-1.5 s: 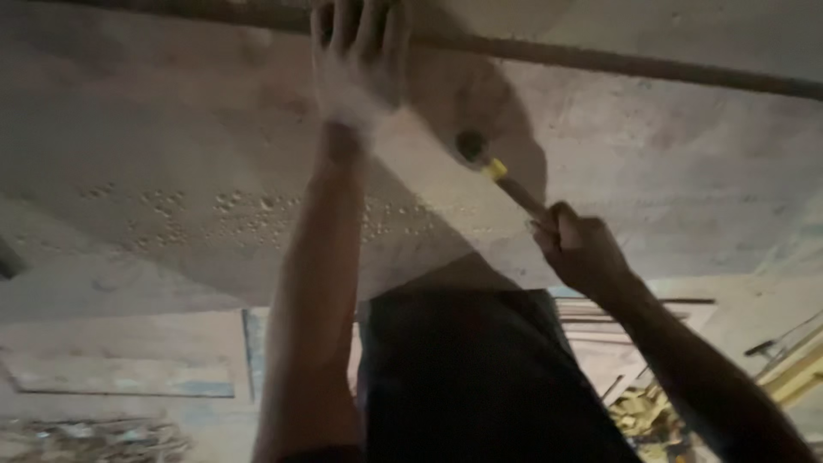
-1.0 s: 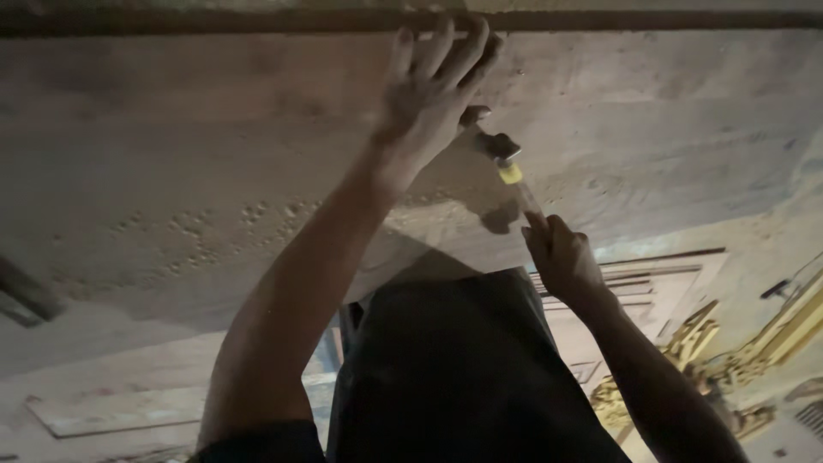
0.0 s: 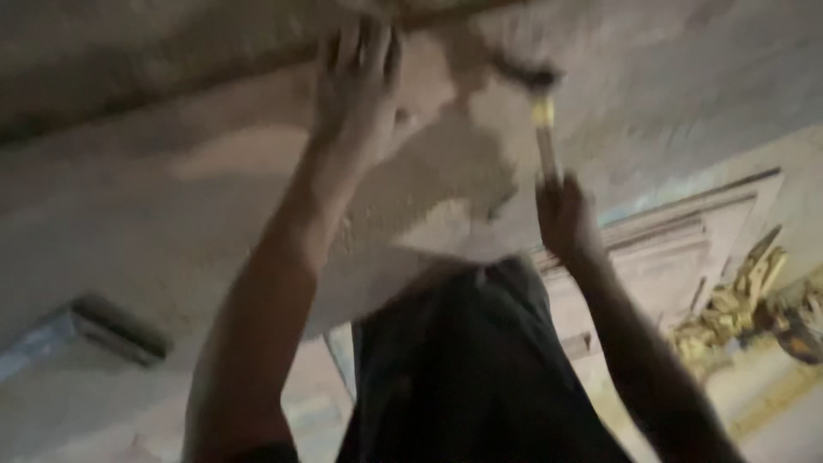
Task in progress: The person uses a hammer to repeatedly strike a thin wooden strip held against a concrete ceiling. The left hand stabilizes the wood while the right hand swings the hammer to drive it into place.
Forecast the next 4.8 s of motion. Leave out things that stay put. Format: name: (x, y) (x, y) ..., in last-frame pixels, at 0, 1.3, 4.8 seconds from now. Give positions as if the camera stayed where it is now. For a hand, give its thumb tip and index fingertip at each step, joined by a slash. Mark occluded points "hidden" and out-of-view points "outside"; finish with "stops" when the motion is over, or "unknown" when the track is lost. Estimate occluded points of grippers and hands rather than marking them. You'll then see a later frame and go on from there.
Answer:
hammer with yellow-banded wooden handle: (545, 144) (645, 67) outside
left hand: (412, 104)/(395, 20) (404, 108)/(358, 17) unknown
right hand: (539, 183)/(554, 182) (629, 151)/(624, 160) (666, 17)/outside

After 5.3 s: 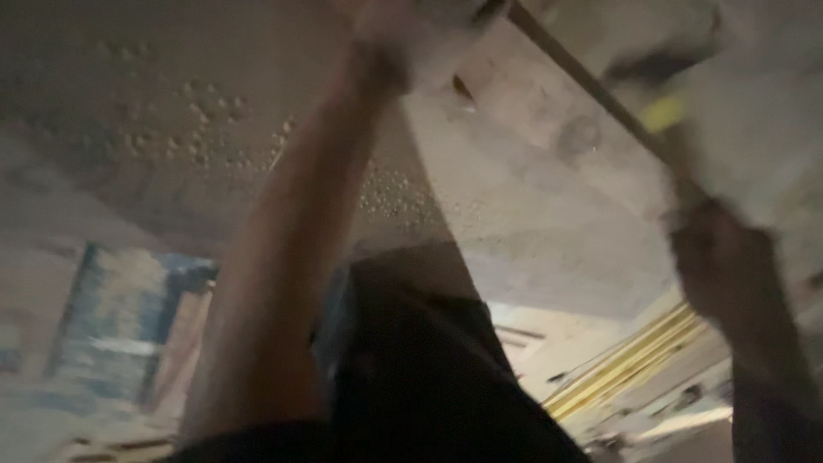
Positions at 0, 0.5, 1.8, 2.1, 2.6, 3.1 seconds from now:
hammer with yellow-banded wooden handle: (676, 152) (630, 192) (494, 185) (527, 192) (537, 207) (483, 200)
right hand: (668, 223)/(677, 229) (636, 241)/(639, 256) (481, 239)/(458, 251) (542, 257)/(487, 264) (516, 259)/(525, 260) (472, 253)/(482, 260)

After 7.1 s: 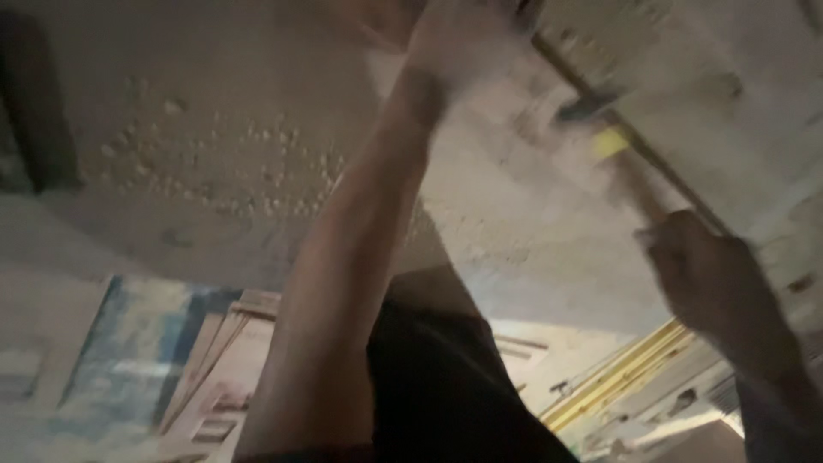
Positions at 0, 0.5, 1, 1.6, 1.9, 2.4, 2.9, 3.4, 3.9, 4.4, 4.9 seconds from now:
hammer with yellow-banded wooden handle: (633, 177) (617, 214) (553, 212) (573, 218) (563, 216) (519, 207) (521, 222) (655, 325) (546, 236) (505, 226) (522, 238)
left hand: (524, 12)/(519, 17) (501, 23)/outside (475, 29)/(480, 9) unknown
right hand: (645, 241)/(665, 245) (603, 249)/(611, 254) (544, 255)/(554, 259) (560, 254)/(572, 262) (548, 250)/(556, 258) (503, 252)/(511, 256) (485, 251)/(492, 255) (569, 296)/(542, 290) (513, 275)/(501, 282) (473, 254)/(482, 265) (487, 259)/(486, 270)

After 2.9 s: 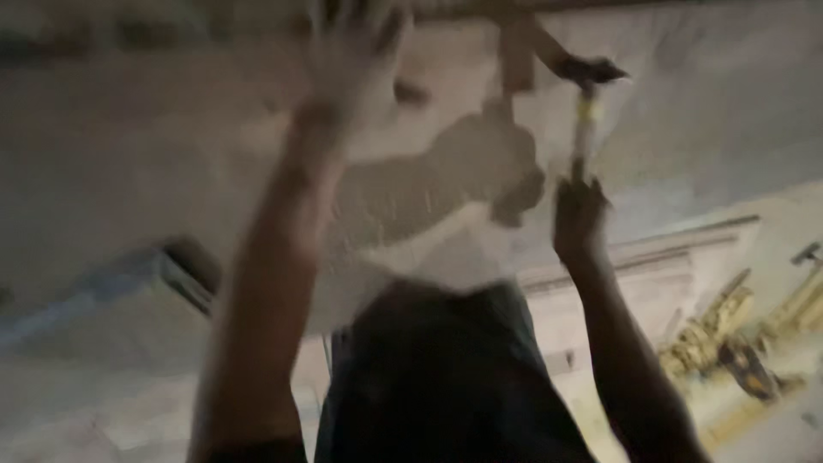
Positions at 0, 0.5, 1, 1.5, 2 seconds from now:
hammer with yellow-banded wooden handle: (583, 136) (767, 185) (618, 135) (570, 148) (600, 146)
right hand: (557, 185)/(569, 183) (642, 202)/(615, 206) (601, 192)/(592, 204) (550, 192)/(566, 196) (572, 185)/(579, 195)

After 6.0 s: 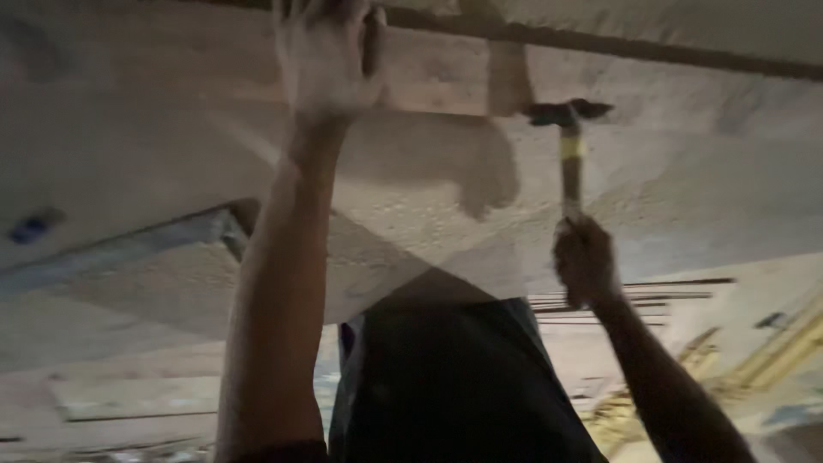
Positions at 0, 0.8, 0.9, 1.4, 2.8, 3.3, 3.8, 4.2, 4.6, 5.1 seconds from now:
hammer with yellow-banded wooden handle: (571, 177) (617, 180) (604, 181) (497, 176) (565, 143) (716, 243) (526, 166) (472, 198) (529, 257) (530, 254)
left hand: (370, 15)/(365, 11) (361, 41)/(359, 21) (358, 38)/(357, 20) (355, 31)/(353, 15) (354, 37)/(354, 15) (358, 32)/(353, 6) (375, 26)/outside (388, 17)/(378, 0) (375, 76)/outside (470, 104)/(482, 29)
right hand: (574, 215)/(567, 229) (571, 239)/(535, 249) (540, 254)/(521, 236) (523, 227)/(531, 224) (554, 203)/(526, 210) (641, 232)/(606, 227) (533, 219)/(537, 215) (498, 235)/(510, 226) (514, 290)/(523, 293) (526, 291)/(535, 298)

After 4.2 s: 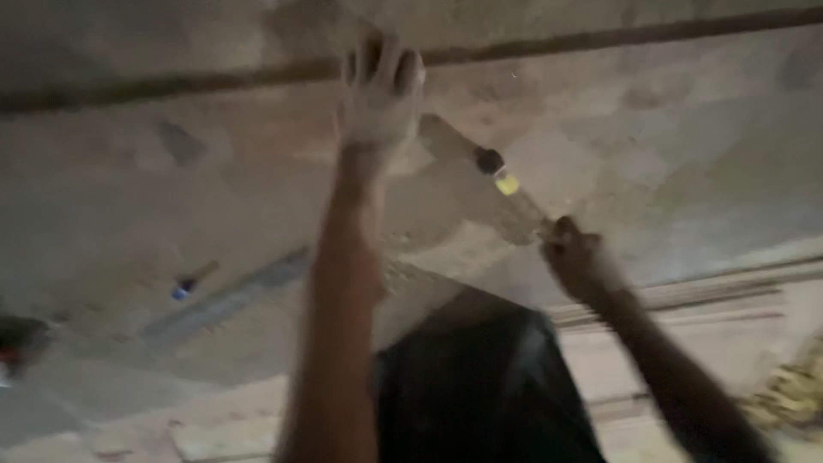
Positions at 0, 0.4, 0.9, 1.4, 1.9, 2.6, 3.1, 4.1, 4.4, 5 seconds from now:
hammer with yellow-banded wooden handle: (523, 203) (595, 250) (595, 247) outside (671, 176) (729, 133) (727, 166) (672, 209) (678, 186) (734, 166)
left hand: (418, 64)/(408, 54) (414, 115)/(408, 49) (504, 118)/(502, 52) (464, 120)/(448, 101) (465, 124)/(451, 110) (468, 117)/(458, 105) (460, 122)/(443, 119) (467, 118)/(444, 115) (463, 118)/(441, 113) (463, 120)/(438, 109)
right hand: (557, 233)/(568, 223) (587, 286)/(596, 287) (599, 286)/(611, 291) (771, 270)/(755, 261) (686, 225)/(705, 232) (783, 193)/outside (790, 210)/(816, 212) (685, 252)/(699, 253) (654, 242)/(658, 251) (706, 226)/(692, 230)

